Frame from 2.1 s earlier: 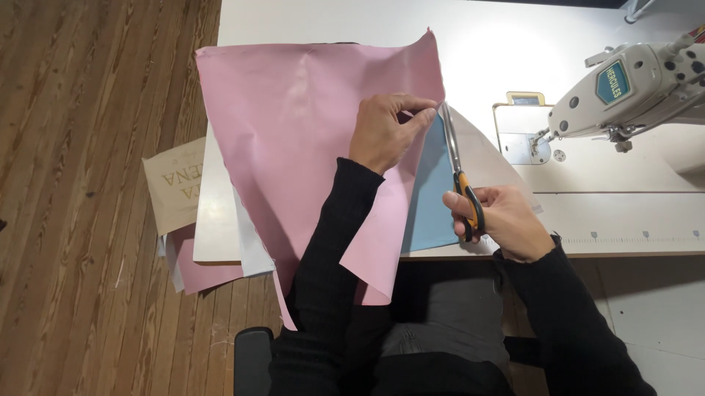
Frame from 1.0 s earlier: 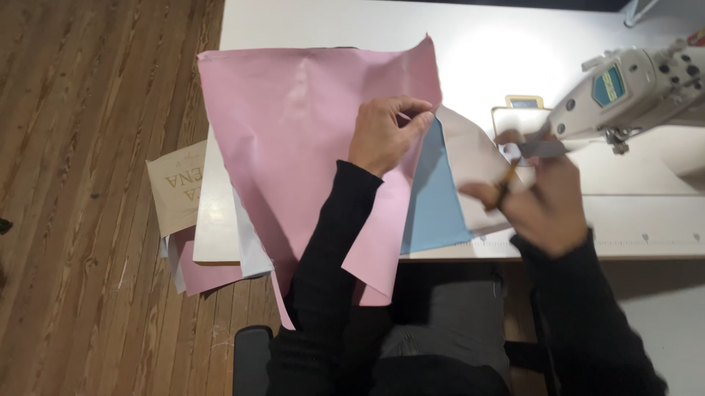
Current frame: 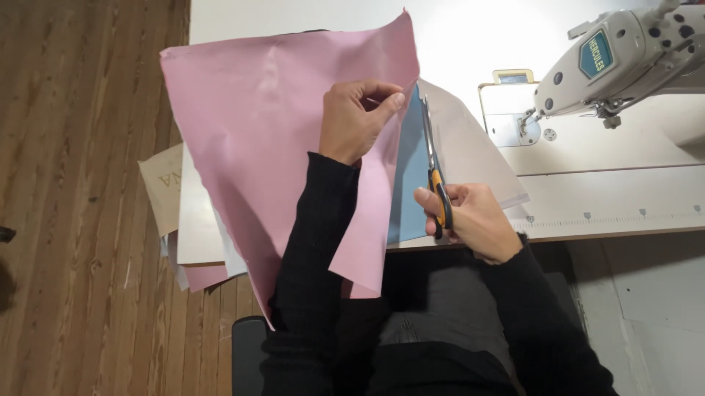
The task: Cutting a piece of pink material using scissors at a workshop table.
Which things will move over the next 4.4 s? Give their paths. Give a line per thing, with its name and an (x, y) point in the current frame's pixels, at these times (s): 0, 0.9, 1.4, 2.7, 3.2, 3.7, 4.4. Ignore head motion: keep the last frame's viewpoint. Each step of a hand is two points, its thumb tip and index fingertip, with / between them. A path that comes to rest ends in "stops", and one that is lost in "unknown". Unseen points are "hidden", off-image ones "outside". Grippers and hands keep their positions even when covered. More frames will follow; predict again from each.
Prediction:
orange-handled scissors: (434, 167) (431, 155) (430, 157) (493, 110) (476, 34) (422, 146) (412, 133)
pink and blue sewn fabric piece: (295, 154) (292, 163) (292, 163) (293, 167) (287, 169) stops
left hand: (399, 96)/(400, 95) (399, 100)/(400, 96) (393, 101)/(395, 98) (390, 96)/(383, 99) (371, 87)/(372, 84) stops
right hand: (417, 194)/(428, 216) (419, 176)/(430, 197) (418, 177)/(432, 198) (435, 147)/(457, 136) (442, 68)/(462, 63) (414, 170)/(420, 188) (399, 156)/(412, 179)

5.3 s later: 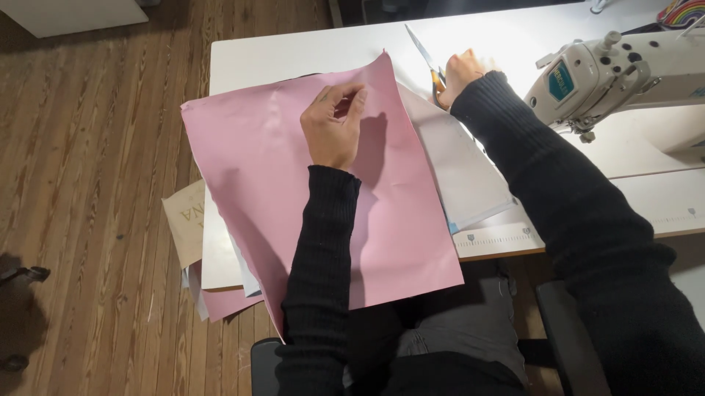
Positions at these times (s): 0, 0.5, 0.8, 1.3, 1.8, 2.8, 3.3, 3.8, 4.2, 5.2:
orange-handled scissors: (433, 68) (433, 88) (437, 88) (432, 107) (417, 102) stops
pink and blue sewn fabric piece: (308, 189) (333, 191) (320, 205) (281, 225) (341, 239) (355, 221) (358, 222) (357, 228) (357, 229) (347, 228)
left hand: (362, 90)/(361, 84) (375, 66)/(390, 28) (360, 78)/(354, 64) (181, 84)/(164, 68) (277, 112)/(277, 107) (308, 99)/(307, 101) (307, 97)/(306, 101) (322, 97)/(317, 102) (316, 96)/(315, 100) (322, 100)/(321, 100)
right hand: (440, 94)/(463, 86) (438, 104)/(454, 97) (432, 119)/(456, 106) (436, 117)/(463, 99) (405, 104)/(414, 93) (390, 87)/(394, 89) (456, 86)/(451, 80) (568, 216)/(583, 186) (393, 133)/(404, 109) (539, 189)/(568, 180)

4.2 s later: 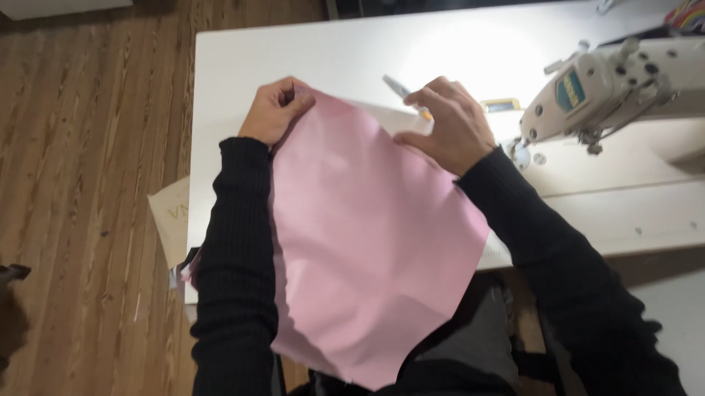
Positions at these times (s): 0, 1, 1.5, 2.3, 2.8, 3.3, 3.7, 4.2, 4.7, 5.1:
right hand: (396, 133)/(407, 106) (551, 194)/(583, 186) (417, 145)/(420, 136) (407, 149)/(418, 145) (504, 114)/(506, 101) (379, 126)/(392, 125) (493, 114)/(520, 123) (516, 123)/(504, 131) (489, 176)/(506, 172) (631, 165)/(612, 188)

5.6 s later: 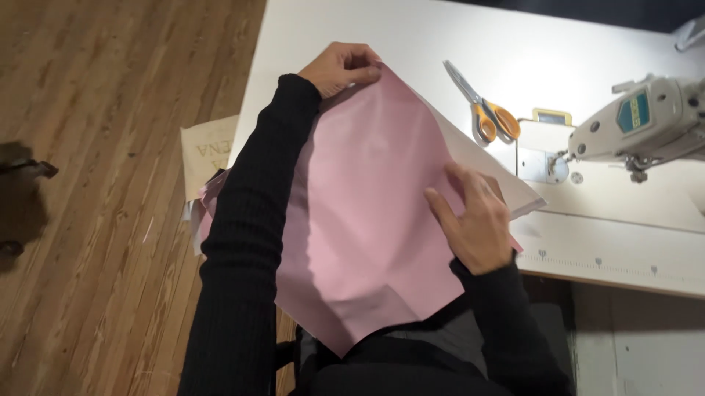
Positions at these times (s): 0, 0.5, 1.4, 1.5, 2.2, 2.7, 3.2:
pink and blue sewn fabric piece: (369, 209) (365, 213) (410, 249) (404, 247) (327, 228) (407, 373) (460, 315)
left hand: (376, 72)/(377, 70) (355, 92)/(356, 90) (337, 138)/(340, 138) (335, 137)/(338, 137) (338, 58)/(339, 52) (513, 281)/(531, 294) outside/(496, 321)
right hand: (424, 193)/(443, 174) (430, 155)/(442, 163) (451, 179)/(476, 166) (458, 179)/(488, 147) (427, 245)/(433, 231) (592, 267)/(637, 178) (612, 290)/(608, 257)

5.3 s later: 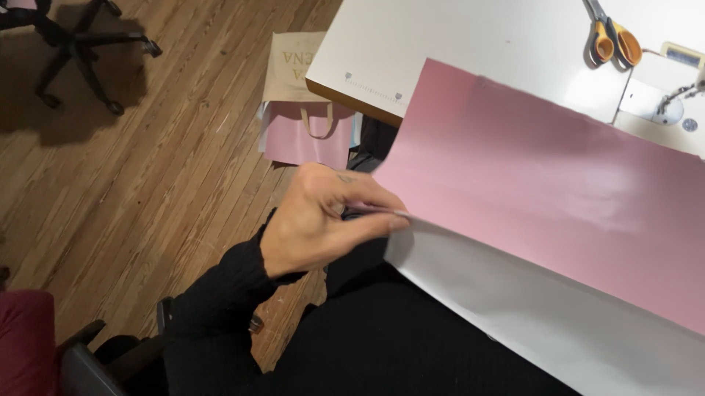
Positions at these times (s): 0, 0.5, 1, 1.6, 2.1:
pink and blue sewn fabric piece: (545, 225) (344, 201) (518, 161) (464, 98) (463, 102)

